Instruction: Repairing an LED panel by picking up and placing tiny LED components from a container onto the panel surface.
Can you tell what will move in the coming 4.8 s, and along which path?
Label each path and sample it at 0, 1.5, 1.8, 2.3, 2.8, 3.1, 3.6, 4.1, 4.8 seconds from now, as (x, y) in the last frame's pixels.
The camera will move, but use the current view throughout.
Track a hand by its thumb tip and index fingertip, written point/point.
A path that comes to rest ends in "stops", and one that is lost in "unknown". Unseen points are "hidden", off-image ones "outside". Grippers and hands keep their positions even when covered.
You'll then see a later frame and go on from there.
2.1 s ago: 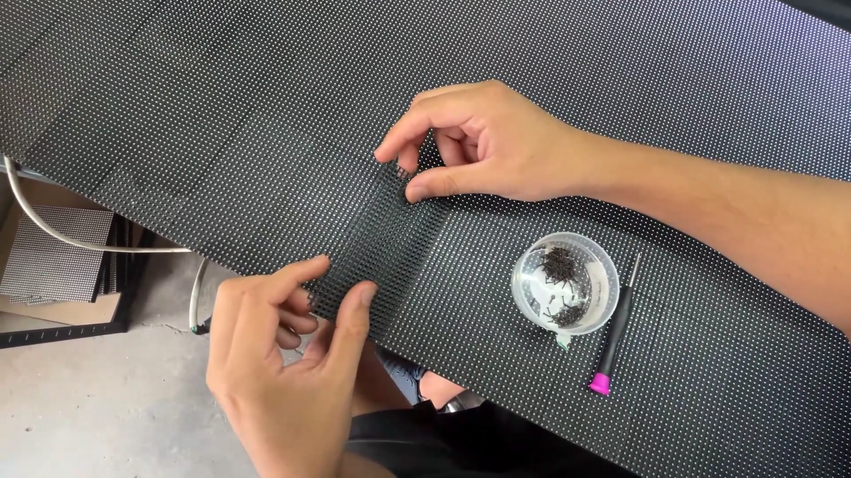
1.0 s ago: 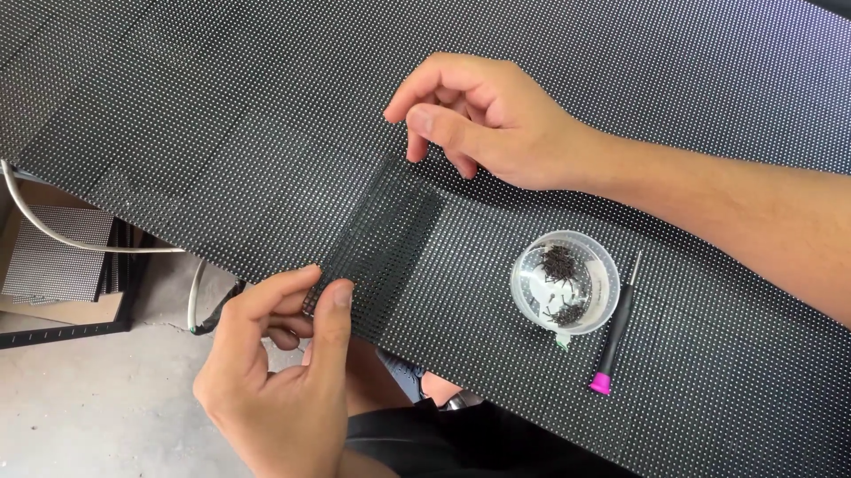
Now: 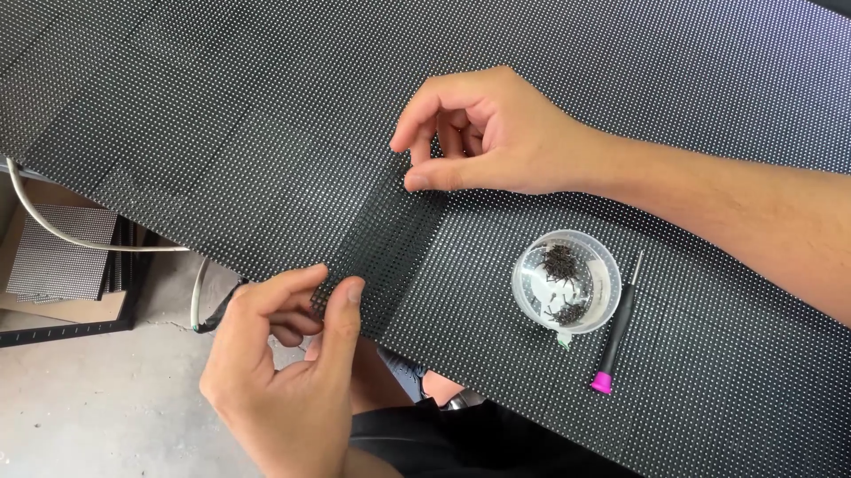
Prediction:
left hand: (352, 272)/(320, 271) (363, 278)/(311, 271) (360, 283)/(312, 277) (370, 291)/(343, 278) (362, 313)/(356, 291) (361, 342)/(345, 315) (376, 353)/(260, 295) (369, 355)/(334, 314) (604, 359)/(568, 338)
right hand: (406, 183)/(401, 153) (405, 207)/(388, 175) (402, 207)/(372, 163) (399, 206)/(365, 175) (398, 217)/(377, 206) (394, 208)/(382, 192) (398, 209)/(394, 197) (391, 198)/(392, 186) (409, 203)/(412, 195)

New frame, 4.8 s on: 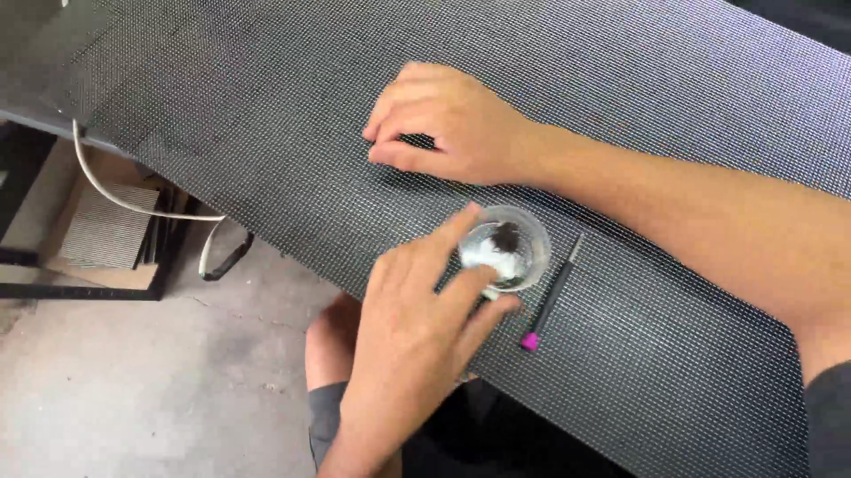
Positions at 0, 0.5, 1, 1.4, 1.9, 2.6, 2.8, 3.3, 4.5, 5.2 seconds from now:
clear plastic cup of tiny black screws: (504, 248) (360, 204) (363, 175) (365, 198) (367, 186) (352, 167) (351, 166) (347, 176) (348, 148) (345, 129)
left hand: (516, 294)/(488, 274) (386, 259)/(358, 253) (366, 237)/(333, 206) (325, 194)/(318, 183) (286, 196)/(291, 189) (277, 139)/(288, 129) (280, 149)/(284, 137) (306, 165)/(301, 145) (279, 157)/(280, 135) (298, 263)/(329, 256)
right hand: (371, 157)/(379, 155) (400, 148)/(360, 138) (368, 226)/(334, 147) (363, 243)/(324, 154) (358, 211)/(314, 126) (344, 195)/(313, 110) (345, 194)/(313, 109) (342, 201)/(312, 119) (348, 190)/(319, 97) (346, 178)/(332, 90)

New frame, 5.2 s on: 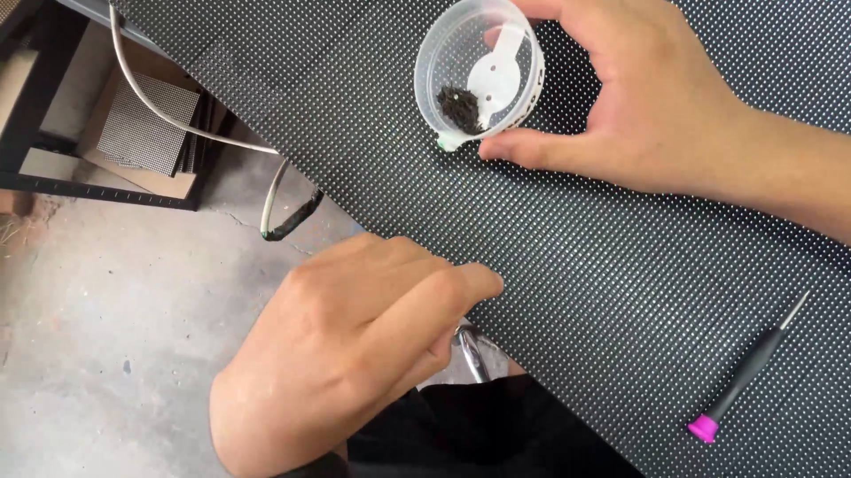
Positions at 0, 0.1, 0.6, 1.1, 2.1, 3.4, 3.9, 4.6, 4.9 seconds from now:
clear plastic cup of tiny black screws: (479, 69) (478, 72) (477, 78) (478, 80) (468, 140) (476, 114) (474, 114) (474, 106) (473, 104)
left hand: (432, 295)/(481, 294) (459, 304)/(496, 282) (458, 277)/(509, 258) (508, 326)/(533, 260) (465, 156)/(451, 141) (452, 96)/(458, 90) (399, 113)/(418, 113) (389, 244)/(385, 263) (398, 249)/(396, 272)
right hand: (486, 153)/(494, 9) (486, 153)/(497, 13) (482, 147)/(498, 49) (483, 145)/(503, 54) (476, 198)/(467, 63) (491, 189)/(470, 39) stops

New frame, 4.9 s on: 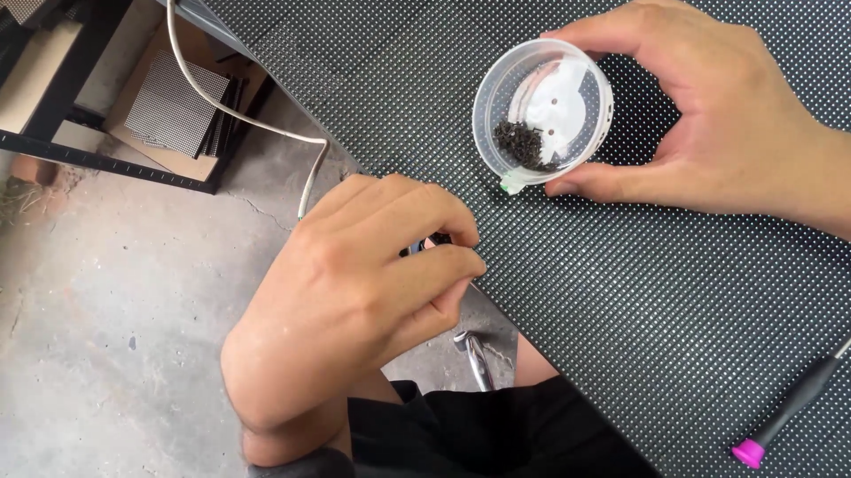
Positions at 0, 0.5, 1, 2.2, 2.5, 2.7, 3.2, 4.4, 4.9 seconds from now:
clear plastic cup of tiny black screws: (543, 112) (542, 111) (542, 109) (535, 162) (539, 157) (541, 147) (547, 142) (537, 138) (538, 126)
left hand: (464, 250)/(461, 273) (458, 246)/(466, 272) (455, 238)/(470, 263) (533, 172)/(544, 141) (529, 133)/(521, 159) (566, 121)/(558, 129) (543, 110)/(574, 104) (473, 126)/(499, 136) (414, 179)/(449, 186)
right hand: (551, 191)/(549, 41) (547, 191)/(548, 39) (549, 189)/(547, 38) (540, 215)/(542, 84) (542, 219)/(547, 79) (548, 222)/(550, 72) (549, 219)/(549, 65) (550, 216)/(542, 66) (553, 204)/(543, 53)

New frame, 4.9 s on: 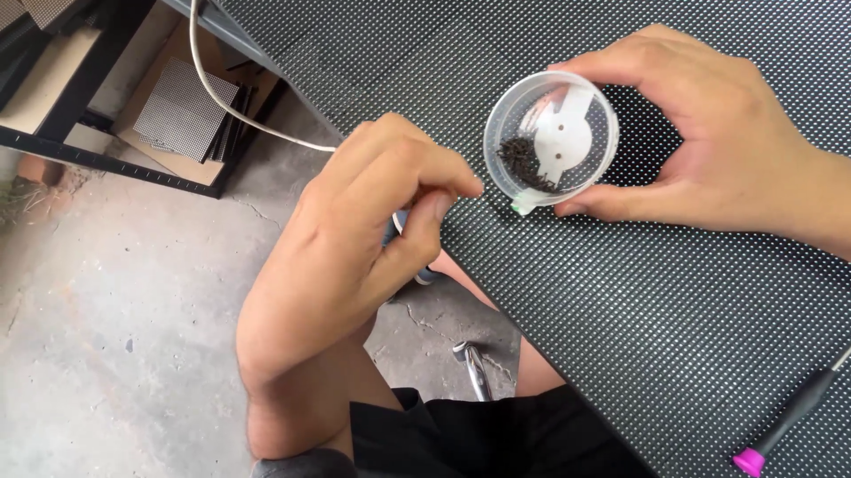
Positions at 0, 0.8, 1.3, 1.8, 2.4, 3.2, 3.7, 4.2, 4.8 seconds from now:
clear plastic cup of tiny black screws: (551, 139) (555, 117) stops
left hand: (438, 185)/(471, 192) (437, 221)/(435, 234) (403, 226)/(440, 258) (418, 234)/(443, 260) (421, 228)/(439, 247) (411, 230)/(441, 255) (431, 220)/(443, 240) (453, 231)/(453, 247) (441, 225)/(445, 257)
right hand: (563, 214)/(557, 72) (554, 196)/(563, 61) (552, 193)/(565, 56) (552, 193)/(562, 55) (554, 194)/(564, 58) (557, 192)/(563, 57) (555, 192)/(562, 59) stops

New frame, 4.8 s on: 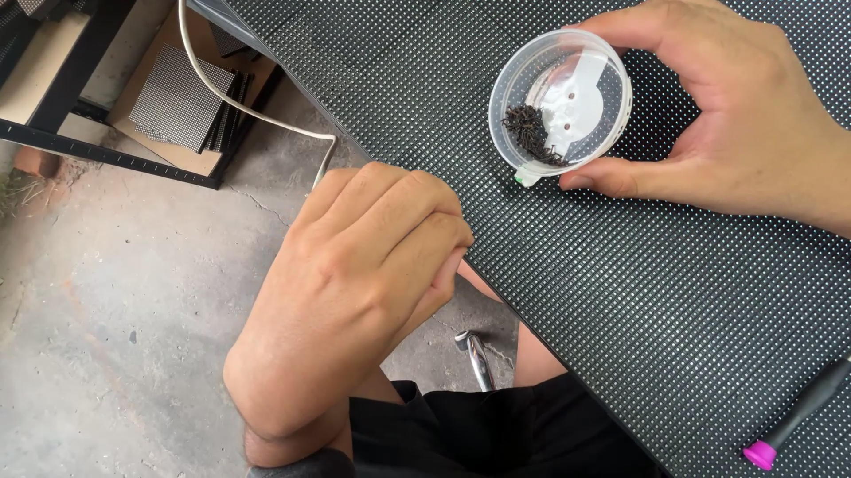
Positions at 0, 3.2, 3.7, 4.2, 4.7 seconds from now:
clear plastic cup of tiny black screws: (560, 104) (565, 103) (561, 119) (564, 131) (574, 113)
left hand: (443, 217)/(448, 250) (446, 214)/(465, 238) (519, 165)/(510, 150) (548, 118)/(548, 124) (592, 91)/(600, 95)

